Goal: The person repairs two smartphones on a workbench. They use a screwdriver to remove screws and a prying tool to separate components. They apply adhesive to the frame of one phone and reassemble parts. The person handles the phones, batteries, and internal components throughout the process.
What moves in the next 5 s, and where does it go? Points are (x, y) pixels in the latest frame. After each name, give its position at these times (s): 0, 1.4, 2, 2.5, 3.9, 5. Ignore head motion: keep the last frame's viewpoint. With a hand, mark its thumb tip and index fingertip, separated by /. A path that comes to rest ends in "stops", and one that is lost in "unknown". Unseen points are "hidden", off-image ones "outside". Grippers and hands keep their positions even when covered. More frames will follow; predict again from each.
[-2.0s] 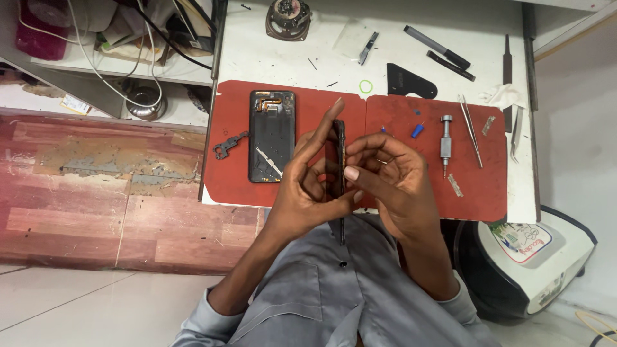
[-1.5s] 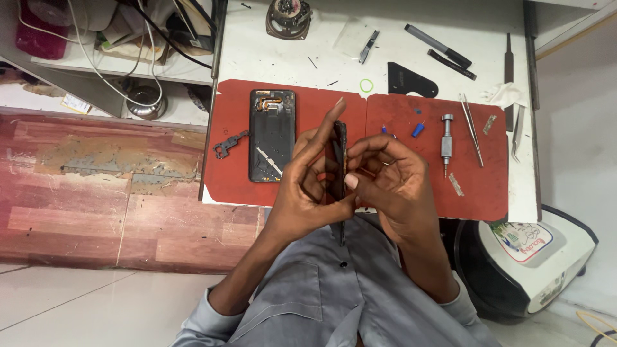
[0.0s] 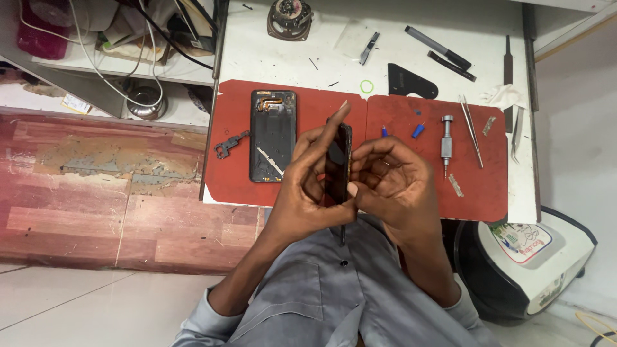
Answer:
blue and white glue tube: (386, 134) (386, 134) (386, 134) (386, 134) (386, 134) (392, 180)
small blue glue cap: (418, 130) (418, 130) (418, 130) (418, 130) (423, 116) (423, 144)
left hand: (352, 200)/(339, 109) (357, 206)/(347, 111) (357, 214)/(353, 113) (360, 213)/(352, 112) (358, 158)/(311, 99) (377, 183)/(372, 168)
right hand: (350, 189)/(358, 156) (354, 183)/(362, 161) (358, 184)/(363, 166) (366, 174)/(366, 158) (417, 124)/(420, 111) (419, 148)/(418, 136)

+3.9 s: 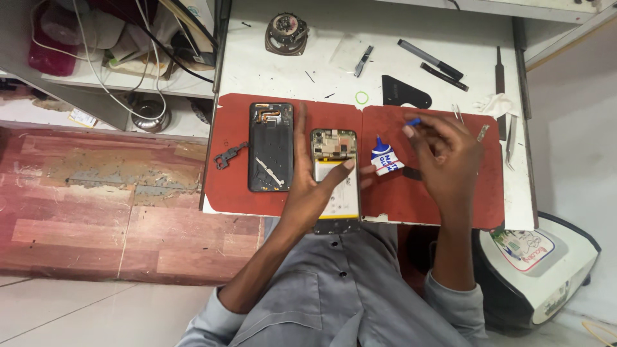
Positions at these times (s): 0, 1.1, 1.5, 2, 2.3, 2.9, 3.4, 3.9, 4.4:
opened smartphone with exposed battery: (335, 181) (337, 178) (327, 171) (325, 168) (325, 168) (330, 175) (331, 175) (337, 176) (342, 183)
blue and white glue tube: (386, 160) (382, 183) (367, 183) (363, 181) (363, 180) (363, 180) (369, 175) (443, 155) hidden
small blue glue cap: (413, 122) (412, 149) (395, 168) (395, 167) (394, 167) (390, 167) (383, 181) (455, 133) (442, 129)
silver precision screwdriver: (436, 149) (436, 149) (436, 149) (436, 149) (436, 149) (436, 149) (436, 149) (436, 149) (393, 148)
left hand: (350, 164)/(304, 108) (369, 188)/(365, 174) (360, 196)/(353, 175) (356, 189)/(349, 174) (355, 189)/(348, 174) (357, 190)/(351, 177) (359, 181)/(360, 166) (355, 160)/(309, 97) (350, 154)/(346, 118)
right hand: (407, 130)/(410, 118) (408, 153)/(407, 141) (394, 171)/(392, 155) (397, 168)/(392, 156) (394, 168)/(391, 157) (392, 166)/(387, 156) (377, 182)/(374, 158) (453, 141)/(459, 131) (412, 138)/(394, 124)

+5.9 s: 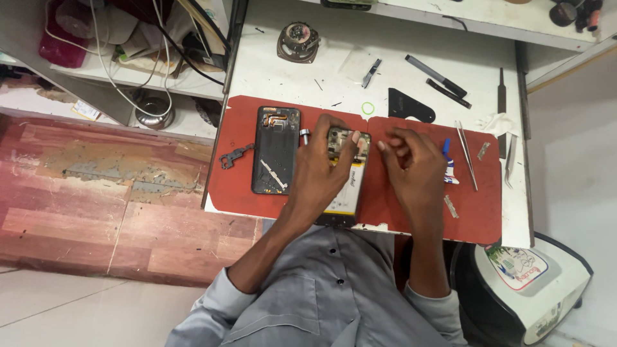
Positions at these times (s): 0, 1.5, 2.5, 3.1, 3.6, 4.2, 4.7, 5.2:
opened smartphone with exposed battery: (345, 180) (358, 174) (347, 174) stops
silver precision screwdriver: (306, 140) (406, 147) (392, 174) (387, 177) (373, 165) (374, 172) (426, 158) (415, 157)
left hand: (356, 135)/(342, 129) (377, 161)/(349, 123) (357, 173)/(347, 135) (353, 181)/(353, 155) (355, 182)/(350, 154) (356, 182)/(356, 153) (299, 145)/(297, 135) (231, 165)/(225, 148)
right hand: (381, 144)/(391, 133) (383, 144)/(392, 157) (341, 225)/(380, 168) (341, 230)/(375, 161) (339, 239)/(374, 159) (340, 219)/(371, 158) (410, 165)/(406, 167) (391, 163)/(405, 172)

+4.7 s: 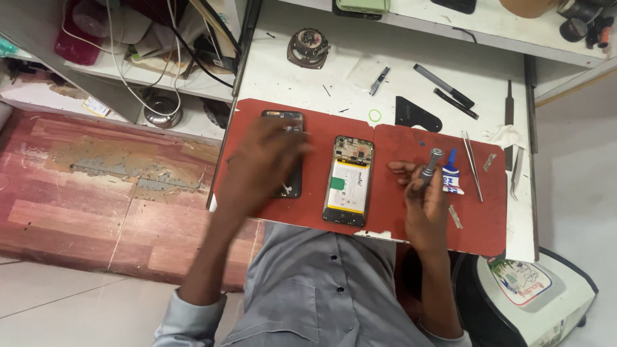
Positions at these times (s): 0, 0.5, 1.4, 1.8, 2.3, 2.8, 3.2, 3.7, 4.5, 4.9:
silver precision screwdriver: (430, 170) (419, 168) (421, 142) (417, 141) (416, 141) (412, 141) (409, 138) (407, 133) (404, 130) (426, 138)
black plastic motherboard cover bracket: (240, 157) (240, 156) (359, 142) (357, 142) (357, 143) (356, 145) (355, 146) (359, 146) (361, 147) (368, 142)
left hand: (304, 151)/(302, 140) (235, 167)/(229, 150) (323, 139)/(323, 124) (340, 164)/(338, 147) (331, 170)/(336, 154) (336, 170)/(338, 155) (340, 172)/(339, 156) (346, 177)/(345, 155) (363, 236)/(345, 147) (359, 238)/(353, 146)
right hand: (413, 177)/(410, 178) (394, 173)/(407, 183) (385, 139)/(404, 149) (382, 137)/(401, 144) (382, 137)/(398, 144) (377, 141)/(395, 147) (374, 143)/(395, 147) (373, 143)/(395, 145) (387, 137)/(394, 141) (399, 143)/(411, 143)

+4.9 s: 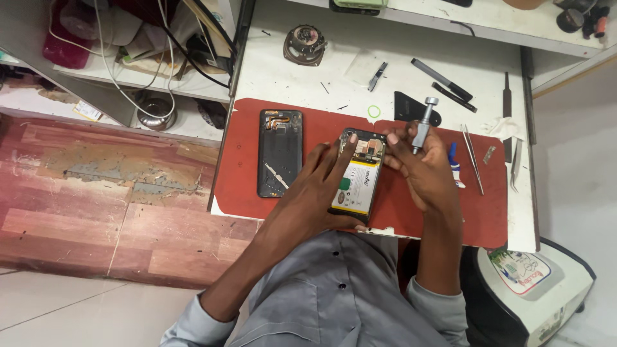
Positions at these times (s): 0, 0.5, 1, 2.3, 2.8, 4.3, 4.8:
opened smartphone with exposed battery: (358, 176) (361, 182) (359, 181) (354, 187) stops
silver precision screwdriver: (422, 130) (434, 139) (441, 147) (407, 167) (415, 162) (428, 146) (438, 156)
black plastic motherboard cover bracket: (364, 136) (369, 141) (370, 142) (358, 146) (361, 145) (359, 147) (361, 152)
left hand: (359, 233)/(350, 140) (363, 183)/(359, 140) (354, 153)/(347, 116) (347, 157)/(350, 133) (347, 157)/(348, 135) (349, 151)/(344, 135) (358, 154)/(359, 148)
right hand: (396, 136)/(408, 135) (396, 145)/(417, 143) (399, 150)/(423, 152) (372, 152)/(392, 166) (372, 153)/(395, 165) (387, 152)/(412, 148) (387, 158)/(418, 161)

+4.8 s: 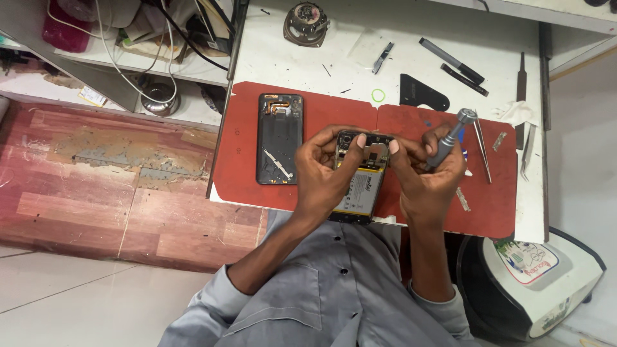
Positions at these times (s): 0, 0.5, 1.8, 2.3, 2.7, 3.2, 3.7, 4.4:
opened smartphone with exposed battery: (359, 177) (358, 180) (362, 182) (354, 201) (357, 184) stops
silver precision screwdriver: (448, 142) (445, 141) (298, 120) (299, 128) (449, 98) (443, 118) (438, 131) (425, 129)
left hand: (362, 140)/(364, 133) (367, 142)/(375, 134) (360, 156)/(361, 139) (364, 160)/(356, 140) (364, 141)/(365, 145) stops
right hand: (394, 144)/(427, 146) (395, 145)/(426, 147) (290, 132)/(293, 92) (293, 128)/(304, 83) (445, 104)/(451, 85) (437, 117)/(438, 113) (434, 126)/(476, 95) (417, 130)/(457, 103)

